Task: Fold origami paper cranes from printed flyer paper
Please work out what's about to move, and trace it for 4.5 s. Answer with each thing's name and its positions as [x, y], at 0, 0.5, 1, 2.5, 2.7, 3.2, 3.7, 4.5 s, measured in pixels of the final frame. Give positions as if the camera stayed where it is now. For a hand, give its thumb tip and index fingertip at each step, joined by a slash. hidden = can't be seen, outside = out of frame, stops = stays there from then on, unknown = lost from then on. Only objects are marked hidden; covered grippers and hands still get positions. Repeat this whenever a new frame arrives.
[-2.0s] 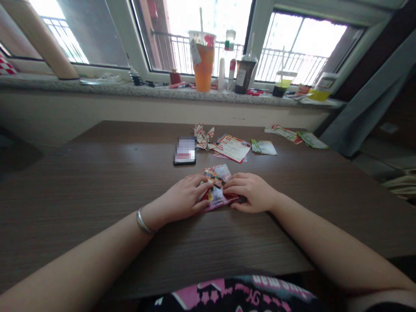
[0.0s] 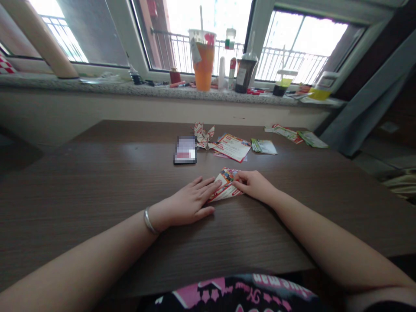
left hand: [215, 211]/[223, 186] [216, 214]/[228, 192] [216, 215]/[231, 198] [211, 196]/[226, 191] [212, 198]/[226, 193] [214, 198]/[223, 195] stops
right hand: [234, 183]/[236, 187] [234, 181]/[236, 182] [236, 179]/[239, 179] [229, 187]/[231, 186] [227, 188]/[229, 188] [228, 186]/[232, 186] [228, 186]/[232, 185] [225, 187]/[230, 187]

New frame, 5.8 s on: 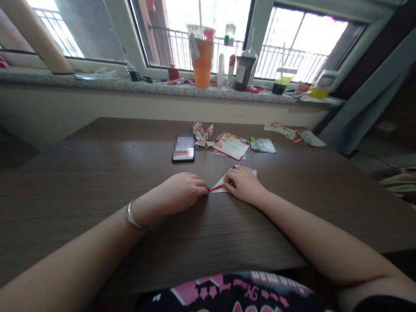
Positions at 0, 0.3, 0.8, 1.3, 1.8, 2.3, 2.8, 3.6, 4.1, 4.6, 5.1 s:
printed flyer origami sheet: [228, 180] [228, 180] [224, 176] [222, 176] [223, 175] [223, 175] [223, 175] [216, 183] [217, 184] stops
left hand: [199, 195]/[209, 197] [197, 192]/[206, 197] [210, 200]/[219, 199] [212, 202]/[219, 200] [213, 201]/[220, 202] [211, 202]/[218, 204] [211, 202]/[219, 204] [214, 206]/[220, 201] [212, 211]/[219, 179] [212, 212]/[220, 180] [211, 206]/[222, 188]
right hand: [224, 184]/[228, 186] [222, 185]/[227, 186] [223, 182]/[226, 175] [224, 190]/[225, 178] [225, 187]/[227, 171] [231, 176]/[236, 167] [238, 170]/[240, 170] [227, 183]/[221, 175] [228, 183]/[221, 174] [233, 172]/[227, 174] [232, 183]/[232, 184]

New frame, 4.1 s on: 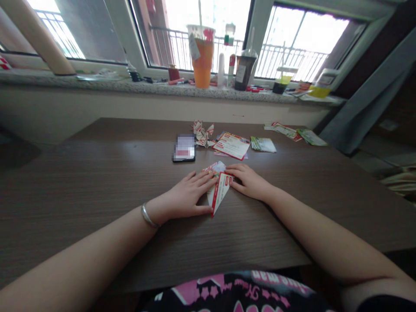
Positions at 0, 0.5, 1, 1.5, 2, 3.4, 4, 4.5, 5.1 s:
printed flyer origami sheet: [218, 184] [217, 184] [218, 186] [217, 186] [213, 185] [214, 177] stops
left hand: [213, 210]/[221, 179] [213, 211]/[221, 179] [212, 205]/[223, 188] [207, 194]/[213, 192] [202, 194]/[210, 184] [198, 182]/[192, 179] [192, 180]/[192, 181] [198, 180]/[197, 178] [196, 178]/[202, 181]
right hand: [229, 183]/[222, 173] [234, 171]/[228, 173] [233, 183]/[233, 183] [232, 183]/[223, 185] [229, 194]/[222, 186] [233, 182]/[235, 179] [238, 181]/[233, 178] [234, 179]/[231, 175] [233, 182]/[230, 184]

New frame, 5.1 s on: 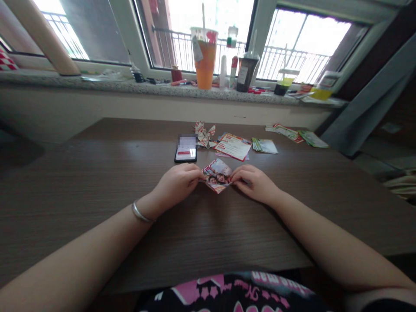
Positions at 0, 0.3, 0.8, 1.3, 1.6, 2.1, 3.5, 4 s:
left hand: [199, 178]/[205, 181] [203, 184]/[208, 186] [206, 194]/[209, 193] [207, 194]/[212, 196] [209, 194]/[220, 195] [213, 203]/[215, 199] [209, 188]/[202, 192] [205, 185]/[200, 189]
right hand: [235, 183]/[232, 184] [234, 188]/[230, 190] [233, 192]/[228, 192] [231, 192]/[228, 193] [230, 191]/[227, 191] [231, 190]/[227, 192] [229, 191]/[222, 192] [229, 191]/[222, 191]

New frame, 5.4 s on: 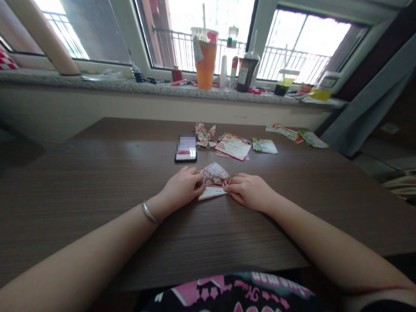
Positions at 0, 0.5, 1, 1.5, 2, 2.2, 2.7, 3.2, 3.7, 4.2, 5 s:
left hand: [205, 185]/[200, 188] [203, 182]/[199, 185] [204, 183]/[208, 184] [208, 189]/[213, 188] [210, 191]/[213, 188] [211, 192]/[219, 185] [213, 201]/[219, 187] [212, 199]/[220, 189] [209, 201]/[219, 190] stops
right hand: [229, 193]/[225, 193] [227, 188]/[223, 187] [227, 187]/[223, 187] [227, 187]/[223, 186] [227, 184]/[223, 184] [227, 184]/[223, 183] [227, 185]/[224, 184] [226, 187]/[220, 186] [227, 190]/[221, 190] [226, 192]/[218, 187] [239, 184]/[235, 187]

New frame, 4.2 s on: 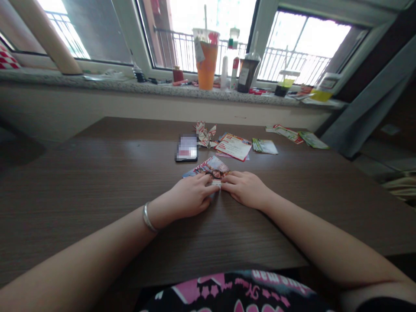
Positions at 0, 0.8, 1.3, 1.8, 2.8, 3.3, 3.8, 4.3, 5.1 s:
left hand: [211, 197]/[217, 191] [210, 198]/[218, 191] [209, 198]/[217, 192] [209, 197]/[218, 192] [213, 195]/[221, 187] [203, 196]/[213, 192] [199, 198]/[206, 196] [194, 195]/[201, 200] [205, 195]/[213, 187]
right hand: [226, 191]/[219, 187] [239, 184]/[236, 187] [245, 182]/[242, 185] [247, 181]/[244, 184] [230, 191]/[224, 187] [232, 191]/[226, 188] [233, 190]/[225, 188] [233, 190]/[226, 189] [235, 185]/[229, 185]

